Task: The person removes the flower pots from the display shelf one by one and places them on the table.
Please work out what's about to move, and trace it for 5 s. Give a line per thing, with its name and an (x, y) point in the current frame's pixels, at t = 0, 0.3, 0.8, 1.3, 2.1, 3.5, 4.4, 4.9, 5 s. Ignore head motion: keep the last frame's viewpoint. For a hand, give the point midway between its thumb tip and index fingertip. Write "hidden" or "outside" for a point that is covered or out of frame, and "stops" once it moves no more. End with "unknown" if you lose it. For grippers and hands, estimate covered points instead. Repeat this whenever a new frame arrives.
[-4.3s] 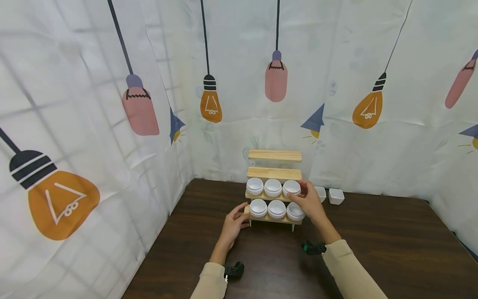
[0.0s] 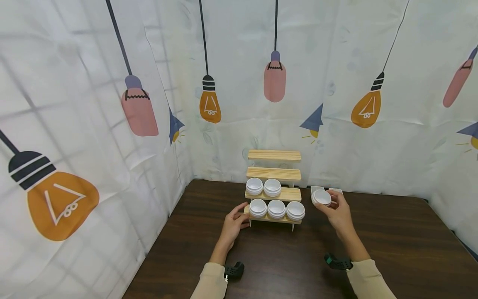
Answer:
round white flower pot: (321, 198) (322, 200) (320, 202) (320, 204) stops

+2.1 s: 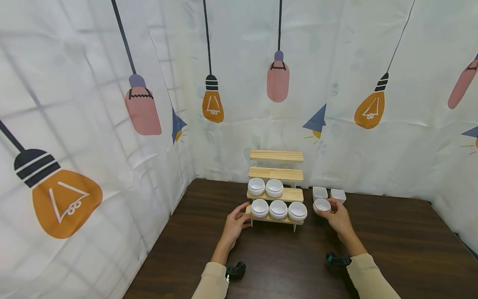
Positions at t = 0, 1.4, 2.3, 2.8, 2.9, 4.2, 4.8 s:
right hand: (317, 208) (316, 208) (322, 207) (319, 194) (316, 193) (281, 184) (273, 186)

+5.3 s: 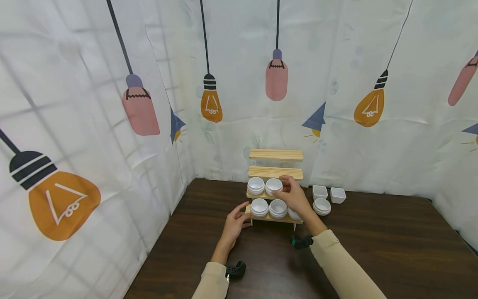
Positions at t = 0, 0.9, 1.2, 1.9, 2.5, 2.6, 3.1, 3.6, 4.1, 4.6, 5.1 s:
round white flower pot: (274, 187) (274, 187) (274, 187) (275, 186) (279, 186) (280, 186) (285, 187) (290, 187) (296, 188) (299, 189) (305, 190)
right hand: (270, 185) (268, 186) (268, 186) (269, 186) (273, 185) (274, 186) (279, 186) (285, 187) (290, 188) (294, 188) (299, 189)

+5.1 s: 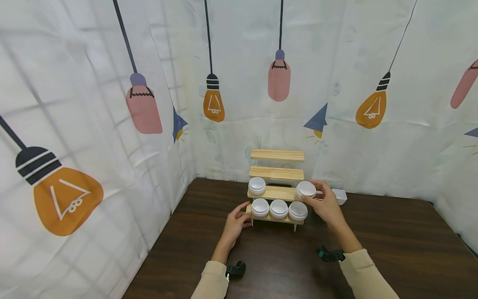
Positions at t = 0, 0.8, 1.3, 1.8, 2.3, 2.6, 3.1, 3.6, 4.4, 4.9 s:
round white flower pot: (306, 190) (314, 192) (319, 194) (324, 196) (328, 197) (333, 199) (337, 201) (338, 204) (343, 206) (343, 208)
right hand: (300, 190) (309, 192) (314, 194) (319, 196) (324, 197) (328, 199) (332, 202) (334, 204) (339, 207) (340, 209)

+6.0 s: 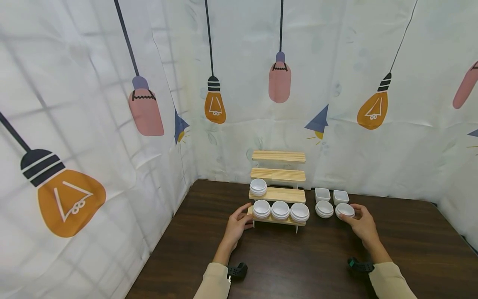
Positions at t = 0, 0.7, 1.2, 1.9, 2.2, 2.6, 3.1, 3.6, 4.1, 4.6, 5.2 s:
right hand: (341, 212) (341, 213) (341, 213) (343, 213) (344, 213) (348, 210) (334, 197) (309, 192) (289, 190) (272, 188) (262, 189)

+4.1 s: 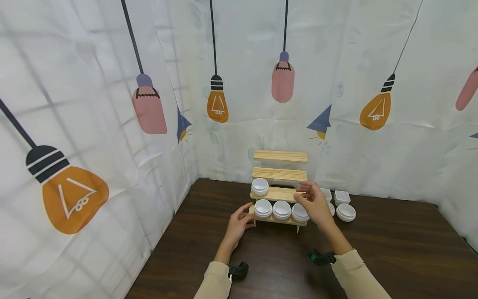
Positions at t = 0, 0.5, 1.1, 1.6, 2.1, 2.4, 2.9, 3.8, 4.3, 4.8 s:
round white flower pot: (260, 187) (260, 187) (260, 187) (260, 187) (260, 186) (260, 186) (261, 186) (269, 186) (275, 186) (281, 187)
right hand: (291, 190) (274, 188) (264, 188) (259, 187) (255, 186) (254, 186) (255, 187) (263, 187) (269, 187) (276, 188)

